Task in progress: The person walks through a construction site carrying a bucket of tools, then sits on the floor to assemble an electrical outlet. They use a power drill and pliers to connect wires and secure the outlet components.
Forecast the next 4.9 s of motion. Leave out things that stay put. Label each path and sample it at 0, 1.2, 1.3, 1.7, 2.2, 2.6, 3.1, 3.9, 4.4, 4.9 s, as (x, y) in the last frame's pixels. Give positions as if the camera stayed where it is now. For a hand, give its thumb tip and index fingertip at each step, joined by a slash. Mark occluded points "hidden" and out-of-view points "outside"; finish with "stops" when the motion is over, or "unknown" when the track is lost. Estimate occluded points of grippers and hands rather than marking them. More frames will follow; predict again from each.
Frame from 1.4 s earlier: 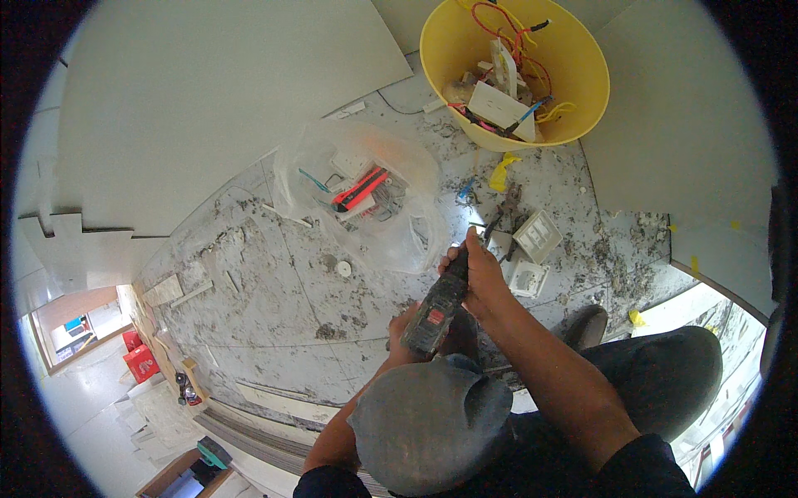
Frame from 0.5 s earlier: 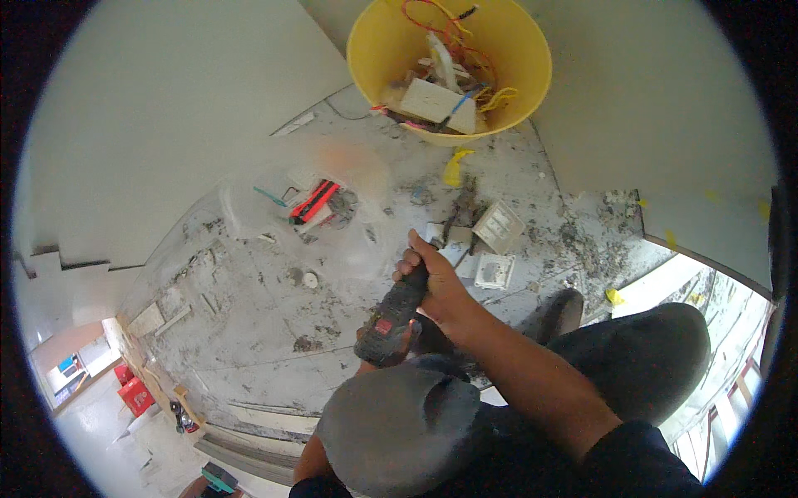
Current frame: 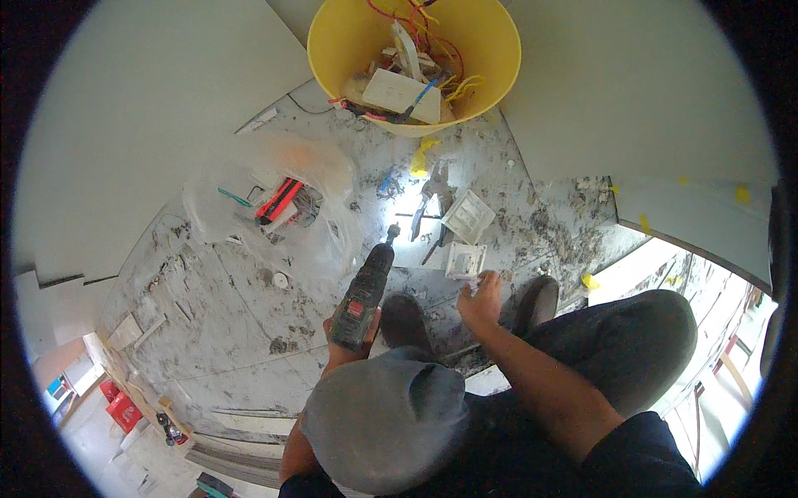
cordless power drill: (363, 296) (379, 317) (384, 316) (394, 313) (392, 304) (376, 311) (362, 326) (384, 303) stops
white plastic outlet box: (465, 260) (443, 273) (444, 273) (445, 278) (448, 266) (439, 272) (427, 282) (444, 264) stops
left hand: (374, 314)/(367, 310) (378, 341)/(374, 325) (385, 342)/(380, 324) (390, 326)/(385, 317) (399, 322)/(390, 314) (378, 327)/(374, 318) (355, 340)/(357, 332) (389, 319)/(382, 312) stops
right hand: (461, 287)/(483, 276) (444, 282)/(453, 261) (445, 286)/(452, 264) (454, 277)/(457, 269) (447, 275)/(453, 266) (446, 285)/(450, 277) (442, 293)/(446, 287) (445, 277)/(453, 266) stops

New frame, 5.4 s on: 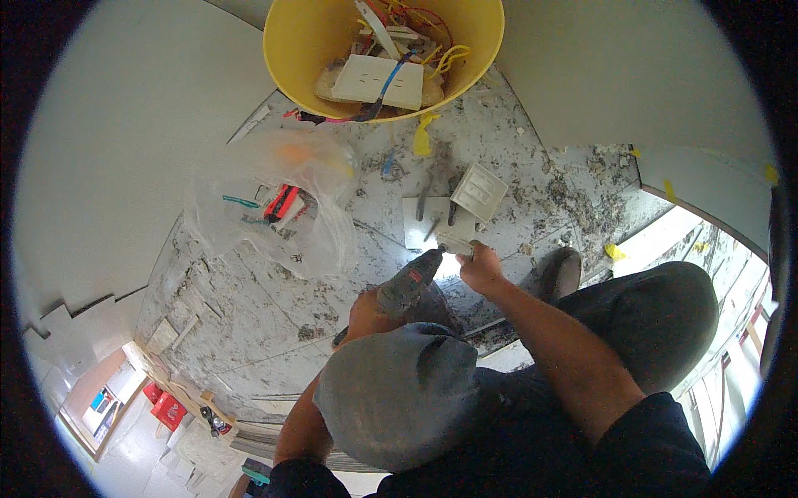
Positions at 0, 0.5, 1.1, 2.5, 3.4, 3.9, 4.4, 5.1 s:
cordless power drill: (408, 283) (413, 283) (412, 283) (411, 275) (349, 299) (376, 268) (488, 227) (598, 221)
white plastic outlet box: (455, 245) (460, 248) (459, 248) (460, 246) (460, 250) (449, 250) (449, 258) (449, 272)
left hand: (406, 309)/(394, 300) (416, 307)/(400, 298) (416, 303)/(404, 293) (416, 295)/(405, 285) (356, 327)/(361, 312) (385, 308)/(379, 286) (449, 286)/(468, 250) (448, 211)/(431, 202)
right hand: (462, 259)/(467, 248) (463, 260)/(471, 250) (464, 259)/(470, 249) (464, 257)/(471, 246) (465, 254)/(479, 242) (451, 258)/(446, 235) (474, 273)/(477, 256) (579, 270)/(585, 267)

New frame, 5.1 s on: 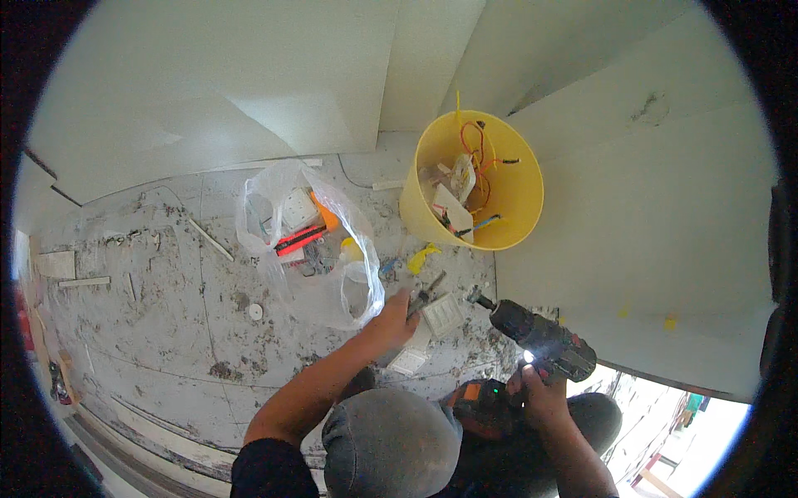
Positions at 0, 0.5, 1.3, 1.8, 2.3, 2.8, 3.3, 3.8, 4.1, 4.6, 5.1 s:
cordless power drill: (540, 341) (556, 308) (542, 311) (542, 313) (533, 306) (542, 295) (535, 301) (539, 295) (534, 288) (523, 289) (524, 293)
metal pliers with dark handles: (421, 299) (410, 309) (416, 293) (415, 289) (403, 308) (328, 360) (321, 369) (321, 369) (321, 369) hidden hidden
red and black utility knife: (301, 239) (301, 239) (301, 239) (301, 239) (301, 239) (301, 239) (301, 239) (305, 239) (313, 239) (367, 338) (379, 328)
left hand: (416, 319)/(403, 307) (396, 339)/(400, 315) (387, 324)/(396, 293) (377, 321)/(376, 294) (380, 343)/(377, 320) (315, 380)/(314, 365) (322, 287)/(314, 275) (301, 254)/(295, 234) (312, 264)/(301, 252) (371, 351)/(365, 328) (375, 343)/(376, 322)
right hand: (521, 371)/(525, 370) (550, 344)/(545, 341) (539, 345)/(536, 350) (538, 344)/(535, 346) (530, 341)/(530, 325) (539, 324)/(544, 316) (533, 332)/(536, 326) (538, 329)/(536, 323) (543, 319)/(528, 329) (529, 324)/(520, 328) (529, 328)/(520, 336)

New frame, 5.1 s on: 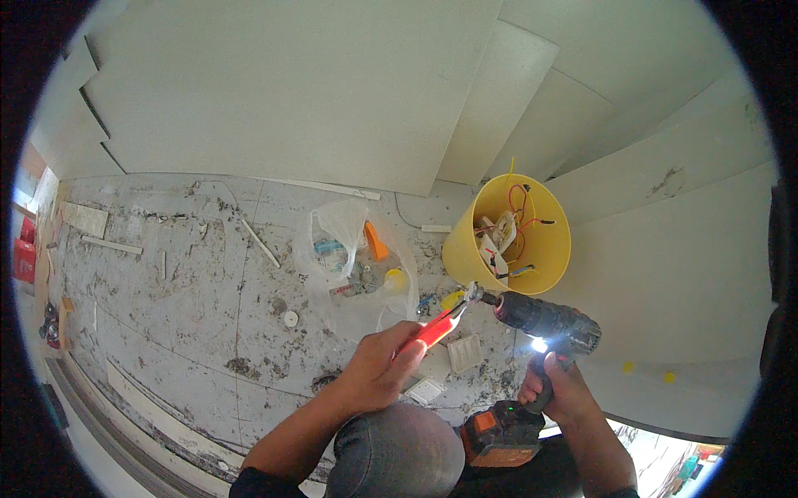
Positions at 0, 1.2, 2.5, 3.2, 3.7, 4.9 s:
cordless power drill: (546, 325) (550, 321) (550, 322) (555, 330) (575, 316) (577, 326)
red and black utility knife: (431, 332) (423, 331) (401, 303) (437, 335) (379, 306) (461, 331)
left hand: (425, 345)/(423, 332) (431, 359)/(427, 327) (407, 317)/(397, 323) (446, 348)/(433, 346) (389, 320)/(380, 318) (472, 351)/(455, 342)
right hand: (547, 354)/(538, 363) (549, 348)/(540, 354) (537, 357)/(546, 349) (543, 360)/(556, 355) (559, 350)/(567, 345) (567, 357)/(563, 359)

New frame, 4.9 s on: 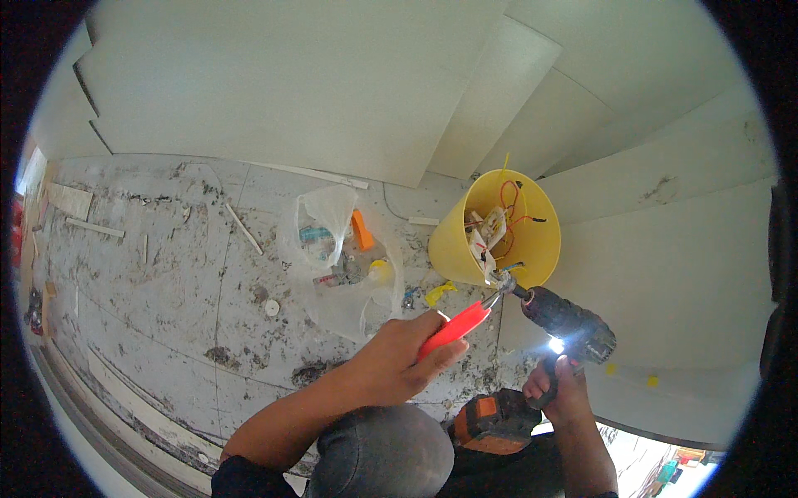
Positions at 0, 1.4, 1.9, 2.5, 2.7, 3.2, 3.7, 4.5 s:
red and black utility knife: (455, 327) (445, 331) (419, 304) (439, 335) (438, 337) (425, 337) (444, 354) (341, 332)
left hand: (464, 348)/(445, 338) (451, 349)/(437, 350) (426, 318)/(410, 320) (444, 352)/(428, 350) (445, 352)/(429, 351) (427, 347)/(416, 372) (452, 374)/(427, 361) (345, 344)/(328, 339)
right hand: (556, 357)/(551, 358) (548, 362)/(552, 359) (542, 364)/(546, 360) (549, 359)/(552, 357) (548, 360)/(548, 356) (557, 360)/(550, 355) (572, 367)/(548, 364) (547, 359)/(544, 358)

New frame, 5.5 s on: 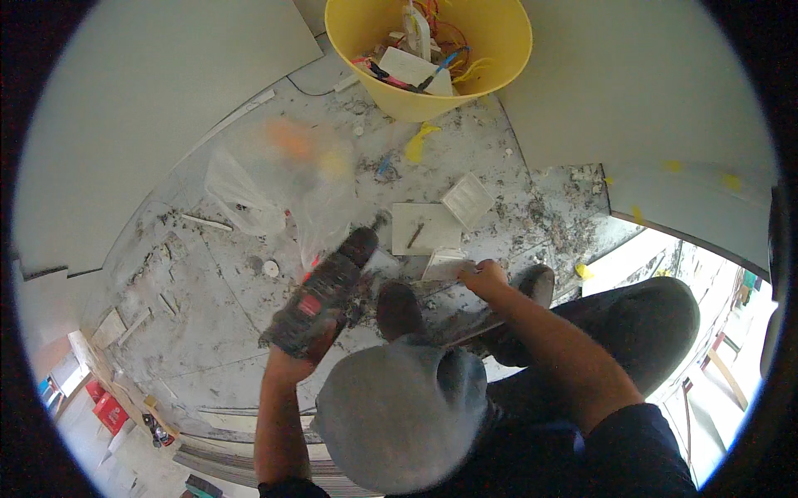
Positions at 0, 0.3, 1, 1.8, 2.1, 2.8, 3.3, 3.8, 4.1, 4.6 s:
cordless power drill: (322, 296) (360, 297) (369, 283) (376, 265) (375, 264) (376, 265) (378, 265) (384, 271) (379, 272) (368, 283)
white plastic outlet box: (445, 265) (431, 265) (434, 255) (435, 246) (435, 246) (435, 246) (436, 246) (436, 251) (432, 243) (430, 243)
left hand: (335, 323)/(333, 310) (362, 321)/(357, 296) (375, 307)/(371, 293) (377, 292)/(376, 272) (377, 290)/(375, 279) (376, 288)/(377, 276) (379, 288)/(378, 275) (383, 296)/(381, 278) (381, 299)/(380, 285) (372, 307)/(368, 296)
right hand: (457, 271)/(478, 276) (438, 268)/(454, 269) (440, 260)/(448, 261) (441, 260)/(450, 261) (441, 258)/(450, 259) (442, 258)/(450, 255) (442, 258)/(450, 255) (440, 261)/(450, 260) (440, 254)/(449, 253) (441, 246)/(451, 246)

